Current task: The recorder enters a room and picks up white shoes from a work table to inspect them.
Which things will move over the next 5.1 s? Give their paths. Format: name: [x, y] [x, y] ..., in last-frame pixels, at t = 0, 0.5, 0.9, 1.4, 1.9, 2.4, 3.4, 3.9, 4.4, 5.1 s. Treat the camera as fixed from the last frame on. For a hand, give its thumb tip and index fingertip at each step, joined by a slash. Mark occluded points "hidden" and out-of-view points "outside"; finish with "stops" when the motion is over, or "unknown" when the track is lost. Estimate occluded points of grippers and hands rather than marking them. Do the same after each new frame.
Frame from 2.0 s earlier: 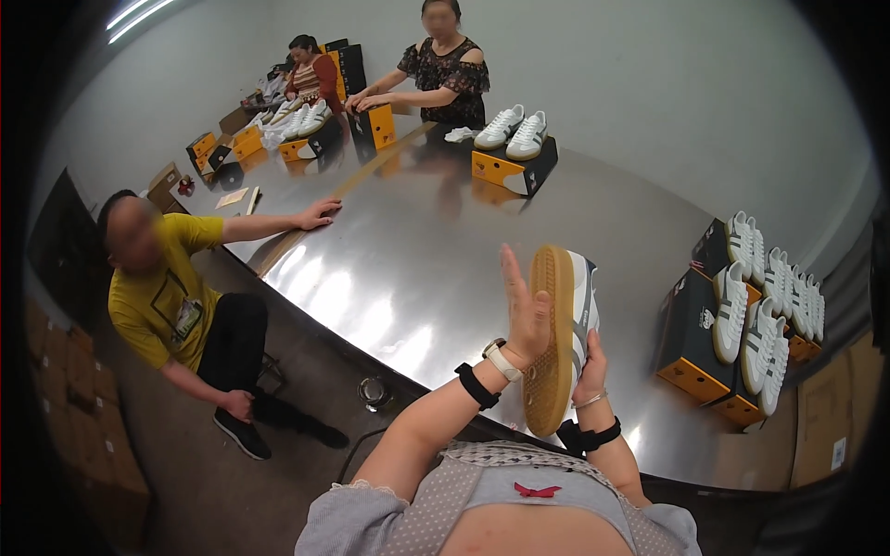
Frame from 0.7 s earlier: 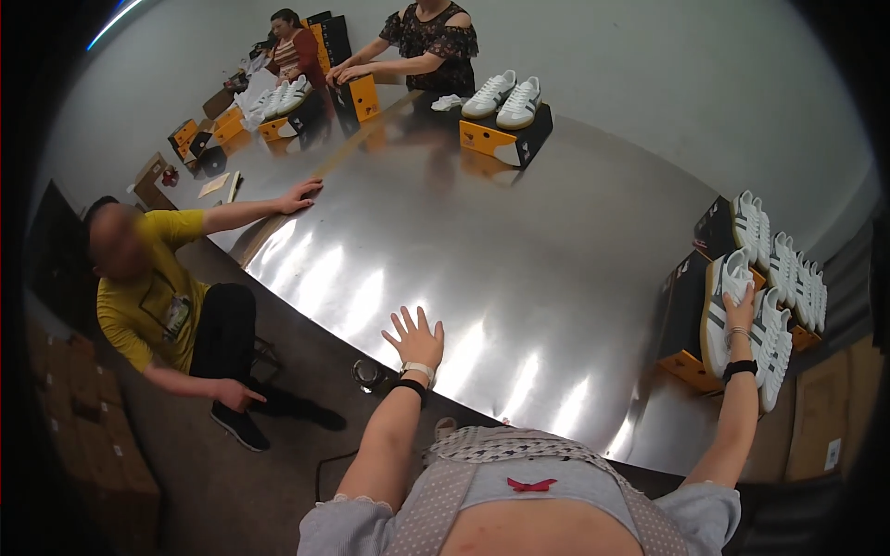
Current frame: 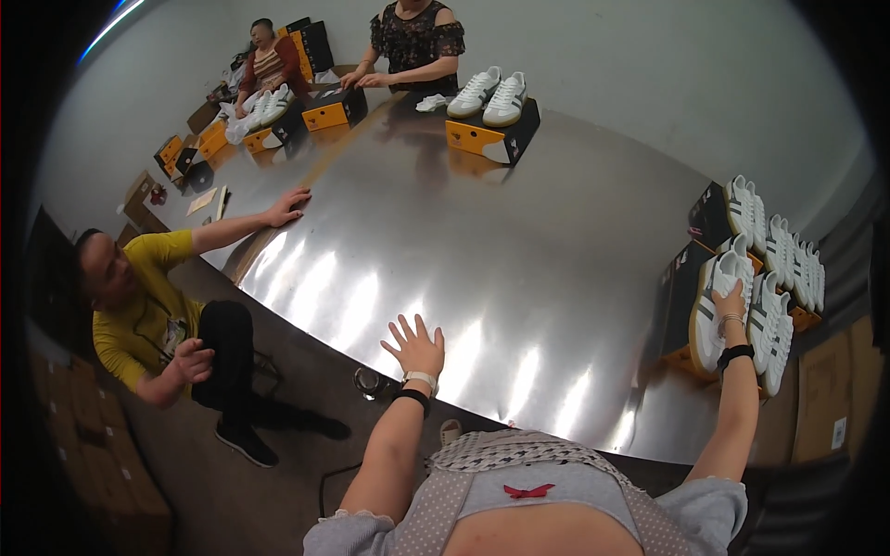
white sneaker with grey stripes and gum sole: [719, 306] [703, 293] [566, 292] [553, 292] [575, 312] [717, 291] [714, 297] stops
left hand: [437, 332]/[415, 317] [425, 332]/[406, 318] [526, 261]/[525, 232] [522, 311]/[533, 287] [550, 345]/[550, 311] [400, 329]/[372, 319] unknown
right hand: [713, 291]/[739, 274] [697, 288]/[730, 263] [578, 302]/[611, 256] [540, 315]/[558, 254] [565, 334]/[566, 284] [716, 286]/[743, 259] [710, 286]/[734, 268] [657, 411]/[678, 401] [662, 422]/[680, 422] unknown

